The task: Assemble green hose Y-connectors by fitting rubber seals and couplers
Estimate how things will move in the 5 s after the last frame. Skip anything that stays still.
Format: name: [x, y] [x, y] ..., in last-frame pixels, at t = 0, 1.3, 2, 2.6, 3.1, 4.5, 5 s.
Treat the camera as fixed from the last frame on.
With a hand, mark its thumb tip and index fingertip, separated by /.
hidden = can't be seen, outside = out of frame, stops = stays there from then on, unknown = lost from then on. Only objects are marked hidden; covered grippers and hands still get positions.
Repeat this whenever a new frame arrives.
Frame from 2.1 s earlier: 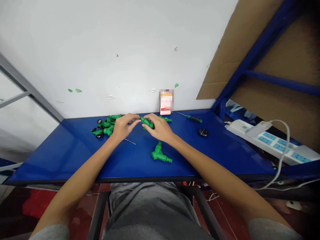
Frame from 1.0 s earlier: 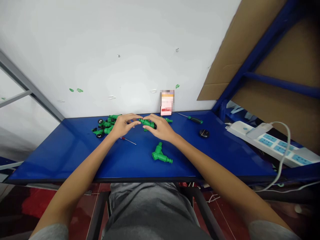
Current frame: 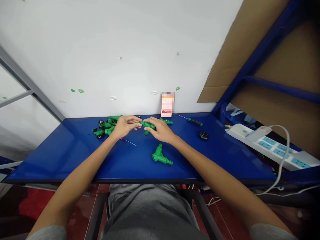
green hose Y-connector: [148, 126] [150, 120] [145, 125] [143, 123] [141, 133] stops
left hand: [143, 124]/[141, 121] [145, 128]/[145, 120] [142, 126]/[145, 125] [141, 129]/[139, 126] [140, 138]/[136, 134] [128, 124]/[133, 124] [129, 125]/[133, 125]
right hand: [145, 128]/[142, 123] [150, 122]/[152, 116] [143, 127]/[145, 125] [145, 128]/[145, 121] [153, 125]/[149, 125] [164, 112]/[163, 109] [163, 107]/[173, 102]

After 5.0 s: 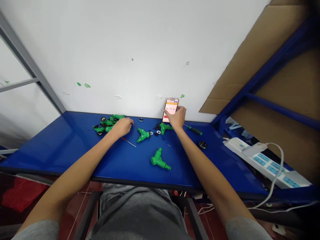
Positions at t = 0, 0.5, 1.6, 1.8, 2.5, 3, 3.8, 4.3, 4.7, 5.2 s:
green hose Y-connector: [143, 135] [143, 135] [143, 135] [143, 135] [143, 135] [145, 135] [145, 135] [145, 135] [146, 132] [152, 126]
small black valve knob: hidden hidden hidden [135, 125] [138, 124] [142, 127] [144, 127] [143, 126] [143, 125] [143, 123]
left hand: [130, 125]/[134, 126] [130, 125]/[133, 126] [133, 127]/[136, 125] [134, 127]/[139, 124] [138, 127]/[141, 123] [143, 130]/[143, 126] [146, 129]/[143, 127] [144, 127]/[141, 125] [144, 125]/[142, 124] [144, 124]/[142, 123]
right hand: [165, 111]/[176, 108] [164, 112]/[175, 109] [159, 126]/[159, 128] [156, 128]/[155, 131] [148, 138]/[146, 134] [149, 137]/[149, 134] [149, 137]/[148, 133] [149, 137]/[148, 133] [150, 134]/[148, 130] [154, 125]/[154, 120]

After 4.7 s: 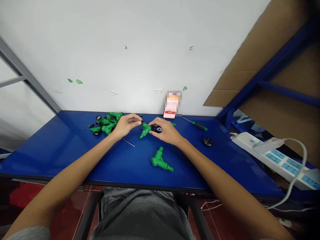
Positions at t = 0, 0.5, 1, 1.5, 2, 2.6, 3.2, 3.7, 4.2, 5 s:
green hose Y-connector: [146, 129] [151, 123] [154, 125] [151, 124] [150, 122] [150, 123] [150, 124] [151, 127] [152, 129] [159, 124]
small black valve knob: [142, 122] [141, 121] [141, 119] [144, 122] [144, 119] [145, 120] [145, 121] hidden hidden [155, 122]
left hand: [143, 123]/[141, 121] [143, 122]/[141, 121] [142, 120]/[140, 120] [145, 124]/[142, 123] [144, 122]/[142, 121] [144, 122]/[146, 121] [143, 123]/[147, 122] [145, 125]/[146, 125] [146, 129]/[147, 128] [118, 137]/[121, 136]
right hand: [150, 132]/[148, 128] [153, 122]/[153, 116] [150, 127]/[151, 119] [148, 127]/[150, 118] [147, 128]/[148, 116] [147, 128]/[148, 117] [146, 128]/[148, 118] [149, 125]/[149, 119] [146, 126]/[148, 121] [155, 118]/[158, 115]

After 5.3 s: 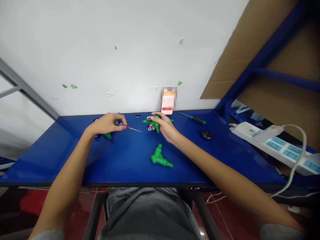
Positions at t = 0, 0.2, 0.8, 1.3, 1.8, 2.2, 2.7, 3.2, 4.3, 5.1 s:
green hose Y-connector: [155, 122] [154, 123] [154, 123] [151, 124] [148, 124] [147, 124] [148, 125] stops
small red and purple screwdriver: [128, 127] [126, 117] [131, 113] [137, 124] [138, 126] [138, 125] [131, 121] [130, 114] [133, 116] [134, 117]
small black valve knob: [150, 121] [150, 121] [150, 121] [144, 123] [141, 124] [142, 122] [143, 123] [145, 124] stops
left hand: [125, 128]/[125, 128] [124, 117]/[123, 117] [127, 112]/[125, 113] [142, 127]/[143, 122] [142, 126]/[142, 123] [142, 125]/[142, 121] [141, 124]/[140, 114] [130, 116]/[133, 118] [133, 113]/[134, 114] [132, 114]/[133, 113]
right hand: [150, 118]/[152, 114] [149, 119]/[152, 115] [148, 124]/[151, 116] [143, 127]/[147, 118] [142, 130]/[144, 117] [141, 130]/[144, 116] [145, 126]/[145, 118] [144, 127]/[146, 119] stops

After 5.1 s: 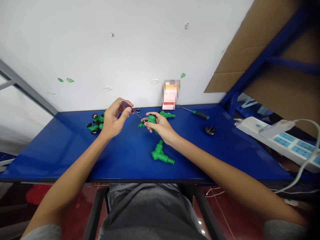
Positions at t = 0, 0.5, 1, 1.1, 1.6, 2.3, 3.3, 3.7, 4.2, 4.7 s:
green hose Y-connector: [150, 122] [150, 122] [151, 122] [151, 122] [150, 122] [152, 121] [157, 116] stops
small red and purple screwdriver: [133, 111] [133, 112] [133, 112] [133, 112] [133, 115] [132, 116] [138, 116] stops
small black valve knob: [143, 121] [143, 121] [144, 122] [144, 122] [143, 122] [145, 121] [151, 117] stops
left hand: [132, 109]/[133, 108] [132, 110]/[134, 109] [132, 110]/[134, 109] [132, 110]/[134, 109] [134, 114]/[136, 113] [136, 116]/[136, 112] [135, 119]/[141, 115] stops
right hand: [143, 124]/[146, 115] [143, 125]/[146, 115] [143, 125]/[146, 115] [143, 125]/[146, 115] [143, 125]/[146, 116] [145, 124]/[148, 115] [151, 119]/[154, 109] stops

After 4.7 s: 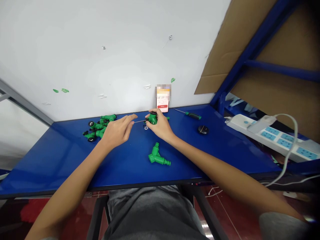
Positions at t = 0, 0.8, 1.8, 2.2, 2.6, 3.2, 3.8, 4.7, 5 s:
left hand: [132, 123]/[136, 118] [130, 123]/[138, 118] [136, 126]/[138, 126] [139, 125]/[140, 131] [135, 125]/[137, 130] [137, 127]/[138, 132] [136, 129]/[137, 131] [135, 129]/[136, 132] [135, 127]/[141, 128]

